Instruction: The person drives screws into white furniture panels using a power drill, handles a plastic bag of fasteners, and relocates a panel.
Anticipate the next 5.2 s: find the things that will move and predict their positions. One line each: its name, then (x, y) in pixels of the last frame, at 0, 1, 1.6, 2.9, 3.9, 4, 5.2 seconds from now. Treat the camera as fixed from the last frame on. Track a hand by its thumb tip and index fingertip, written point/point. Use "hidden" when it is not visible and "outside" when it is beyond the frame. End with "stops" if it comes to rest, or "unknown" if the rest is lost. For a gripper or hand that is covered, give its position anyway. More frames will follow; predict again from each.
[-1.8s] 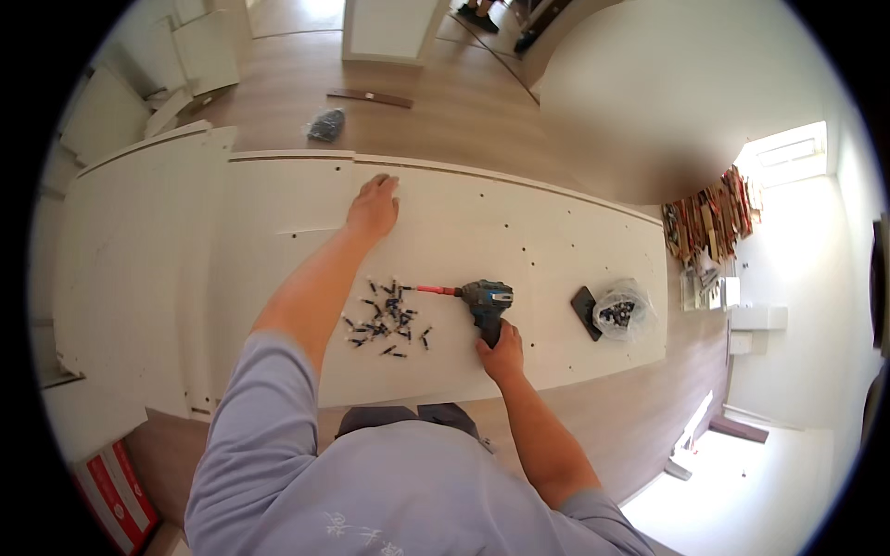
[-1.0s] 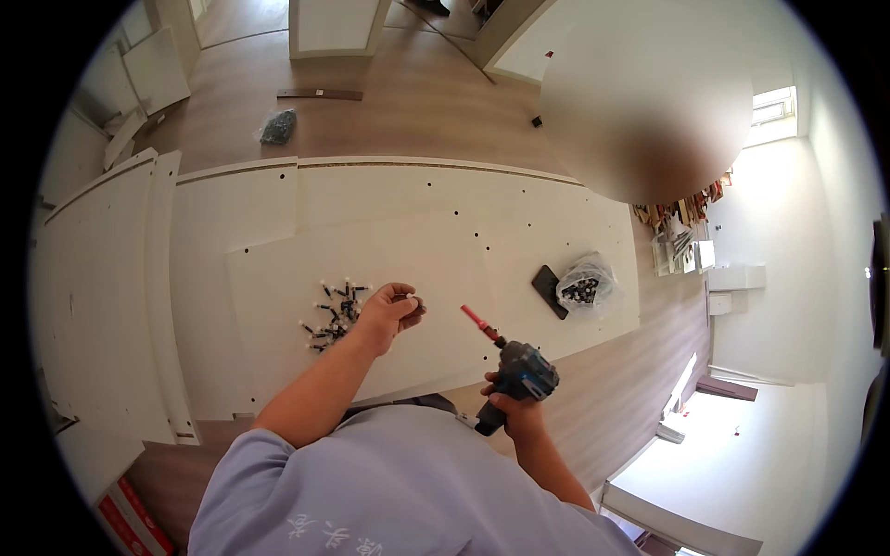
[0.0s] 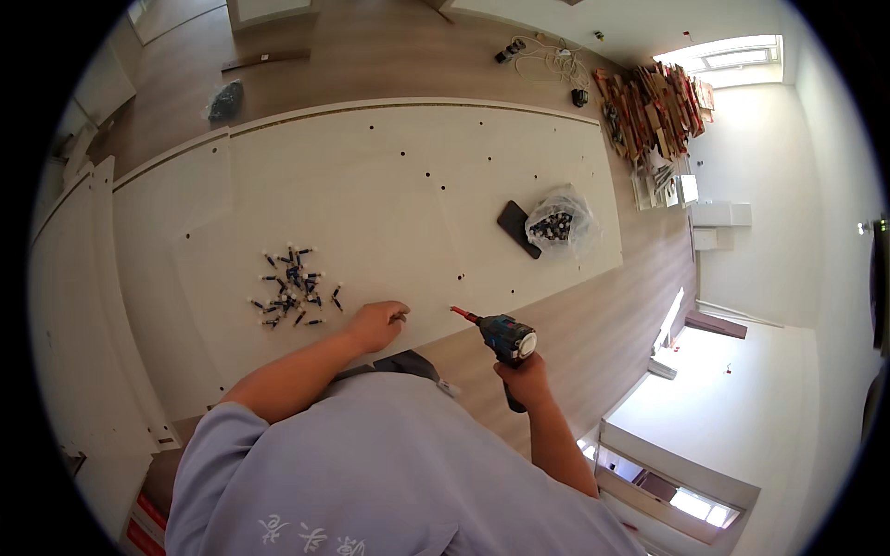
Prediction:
cordless drill with red bit: (506, 339) (496, 318) (485, 320) (516, 275) (501, 275) stops
black screw with white tip: hidden hidden hidden (432, 271) (460, 280) stops
black screw with white tip: hidden hidden hidden hidden (391, 295) (382, 300) (417, 269)
left hand: (399, 322)/(406, 307) (402, 307)/(406, 301) (364, 297)/(357, 287) (433, 281)/(432, 276) (396, 297)/(392, 288) (388, 300)/(383, 290) (419, 280)/(419, 271)
right hand: (497, 366)/(503, 354) (508, 343)/(512, 333) (517, 329)/(506, 316) (520, 306)/(512, 289) (527, 279)/(516, 268) (530, 278)/(516, 266) (509, 298)/(500, 276)

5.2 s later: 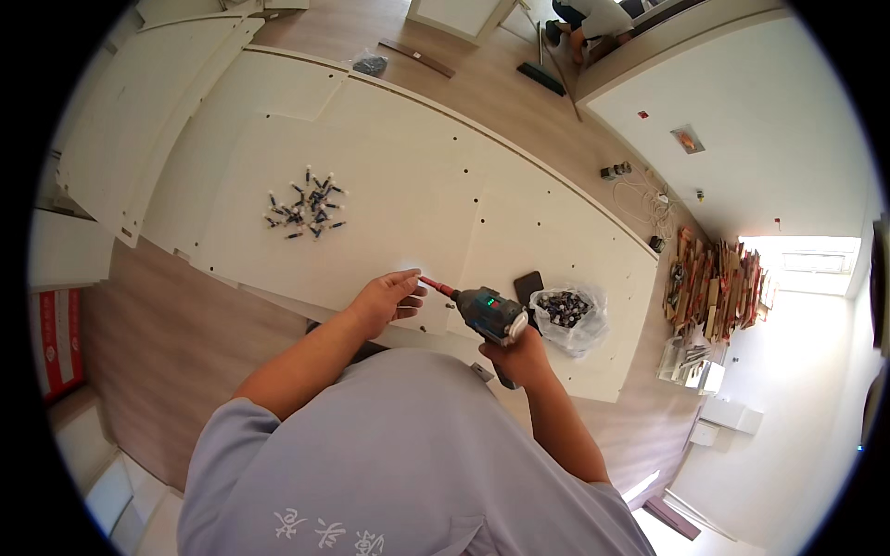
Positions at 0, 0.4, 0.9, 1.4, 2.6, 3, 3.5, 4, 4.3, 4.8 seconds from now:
cordless drill with red bit: (491, 316) (531, 215) (511, 189) (532, 196) (484, 304) (478, 302) (485, 314) (488, 312) (487, 267) (516, 166)
black screw with white tip: (419, 277) (474, 201) stops
black screw with white tip: hidden hidden hidden hidden (370, 276) (387, 283) (392, 286) (405, 284) (418, 251) (474, 177)
left hand: (413, 282)/(418, 278) (391, 280)/(395, 275) (396, 281)/(397, 279) (352, 268)/(348, 255) (374, 282)/(374, 279) (399, 300)/(394, 300) (399, 289)/(403, 286) (398, 270)/(422, 283) (405, 280)/(407, 288) (382, 275)/(380, 291)
right hand: (482, 348)/(487, 324) (520, 247)/(527, 241) (524, 223)/(532, 215) (532, 234)/(538, 227) (475, 343)/(471, 317) (471, 341)/(465, 315) (477, 350)/(473, 326) (477, 348)/(474, 322) (479, 297)/(481, 284) (518, 200)/(524, 194)

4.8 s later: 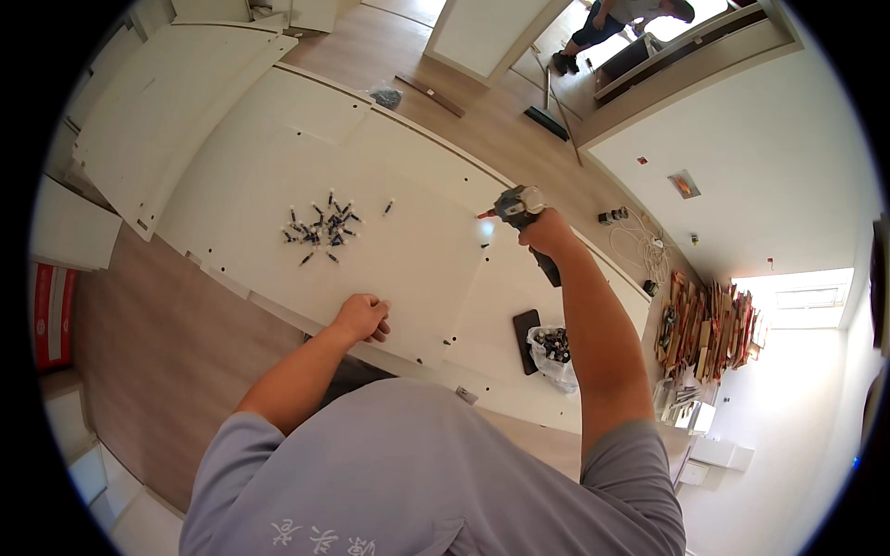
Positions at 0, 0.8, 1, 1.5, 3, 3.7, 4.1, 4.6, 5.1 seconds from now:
cordless drill with red bit: (519, 208) (520, 212) (518, 276) (465, 302) (321, 102) (338, 176) (329, 247) (293, 250) (264, 257)
black screw with white tip: (388, 207) (388, 207) (398, 205) (385, 221) (287, 129) (294, 133) stops
black screw with white tip: hidden hidden hidden hidden hidden hidden (279, 246) (257, 277) (252, 292)
left hand: (388, 303)/(384, 318) (389, 263)/(381, 257) (396, 213)/(391, 202) (380, 216)/(385, 214) (258, 238)/(263, 243) (291, 222)/(300, 218) (263, 242)/(268, 237) (236, 273)/(240, 268) (234, 290)/(238, 282)
right hand: (520, 241)/(525, 235) (523, 248)/(528, 237) (509, 310)/(507, 294) (440, 337)/(447, 310) (324, 127)/(335, 121) (329, 215)/(330, 198) (317, 289)/(319, 267) (289, 290)/(289, 272) (267, 289)/(270, 272)

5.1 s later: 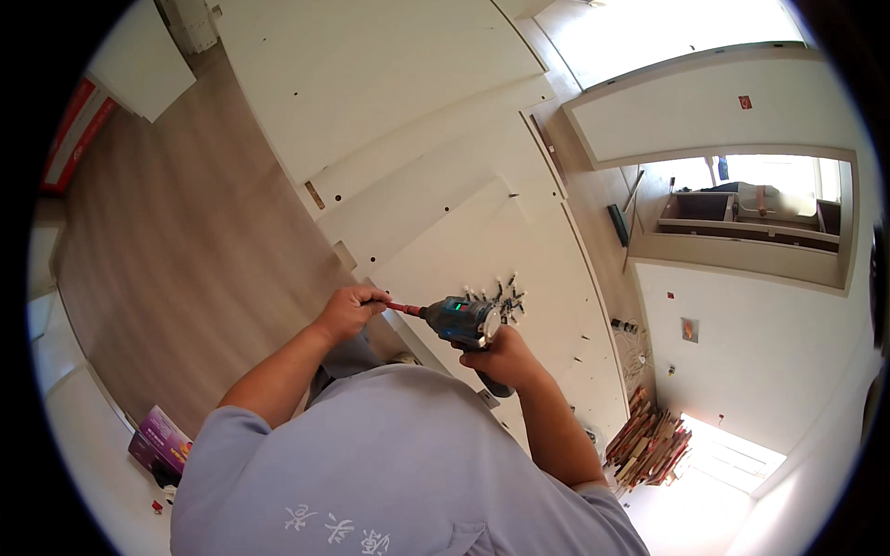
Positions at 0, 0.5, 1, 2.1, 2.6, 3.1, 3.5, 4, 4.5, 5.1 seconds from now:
cordless drill with red bit: (464, 322) (435, 313) (396, 318) (542, 458) (537, 486) (532, 483) (536, 490) (536, 452) (542, 457) (535, 458)
white furniture panel: (487, 303) (487, 303) (487, 303) (487, 303) (487, 303) (487, 303) (487, 303) (494, 313) (510, 321) (490, 284)
pile of black screws: (501, 299) (501, 299) (501, 299) (502, 306) (532, 321) (559, 377) stops
left hand: (383, 306)/(388, 299) (378, 297)/(384, 275) (376, 289)/(384, 275) (467, 332)/(485, 281) (520, 324)/(533, 308) (546, 382)/(554, 378) (547, 388)/(563, 378) (482, 382)/(504, 363) (502, 410)/(513, 399) (486, 362)/(508, 347)
right hand: (464, 357)/(462, 336) (452, 340)/(450, 322) (436, 332)/(430, 318) (521, 469)/(531, 456) (519, 491)/(529, 481) (516, 487)/(526, 476) (519, 492)/(532, 482) (519, 460)/(528, 448) (525, 466)/(535, 451) (518, 465)/(527, 454)

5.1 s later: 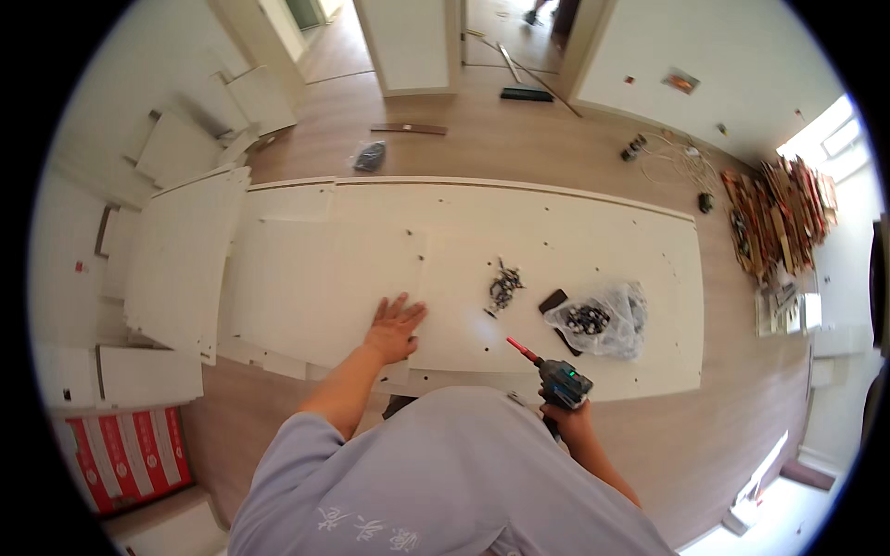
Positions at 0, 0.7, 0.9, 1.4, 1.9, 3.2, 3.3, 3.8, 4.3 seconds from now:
cordless drill with red bit: (563, 385) (555, 448) (545, 452) (583, 406) (647, 388) (680, 424) (684, 419) (686, 417) (685, 401)
clear plastic bag of fasteners: (601, 321) (601, 321) (601, 321) (601, 321) (601, 321) (659, 239) stops
black screw with white tip: (489, 314) (494, 316) (483, 316) (468, 313) stops
left hand: (416, 340)/(426, 310) (490, 319)/(489, 312) (479, 320)/(478, 314) (464, 319)/(462, 311) (564, 335)/(569, 287) (641, 274)/(636, 242) (599, 270)/(593, 227) (606, 298)/(598, 256) (494, 264)/(481, 263)
right hand: (544, 408)/(549, 387) (526, 462)/(542, 440) (519, 464)/(533, 445) (560, 421)/(573, 410) (632, 404)/(641, 391) (663, 434)/(673, 420) (666, 430)/(677, 415) (666, 431)/(681, 407) (668, 419)/(675, 397)

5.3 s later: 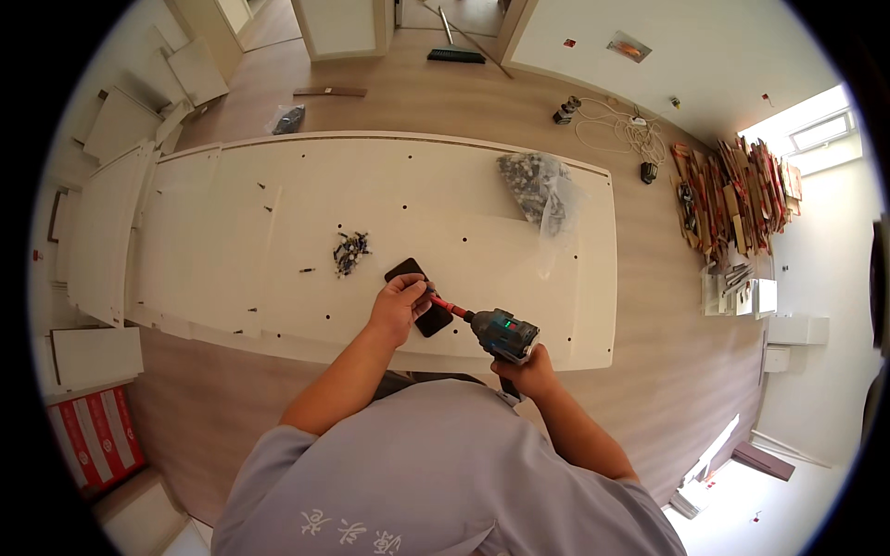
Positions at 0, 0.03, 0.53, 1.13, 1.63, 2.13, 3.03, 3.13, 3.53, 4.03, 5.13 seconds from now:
cordless drill with red bit: (503, 336) (503, 336) (513, 335) (502, 352) (503, 346) (493, 347) (522, 355) (521, 351) (526, 341) (517, 236) (497, 220)
black screw with white tip: (427, 293) (427, 292) (444, 297) (456, 331) (453, 331) (451, 332) hidden hidden hidden (456, 329) (456, 329)
black screw with white tip: hidden hidden hidden hidden hidden hidden (393, 302) (421, 317) (446, 316) (462, 238) (459, 241)
left hand: (416, 282)/(416, 277) (417, 282)/(417, 277) (437, 298)/(443, 293) (308, 286)/(305, 274) (319, 282)/(312, 260) (353, 281)/(342, 268) (387, 308)/(392, 300) (411, 319)/(415, 313) (448, 326)/(454, 305) (352, 279)/(348, 266) (351, 283)/(339, 281)
right hand: (493, 366)/(496, 349) (493, 366)/(496, 348) (499, 366)/(501, 346) (511, 377)/(515, 359) (507, 373)/(518, 360) (510, 370)/(512, 355) (515, 389)/(518, 370) (514, 384)/(516, 365) (522, 374)/(519, 353) (517, 270)/(523, 263) (516, 248)/(519, 236)

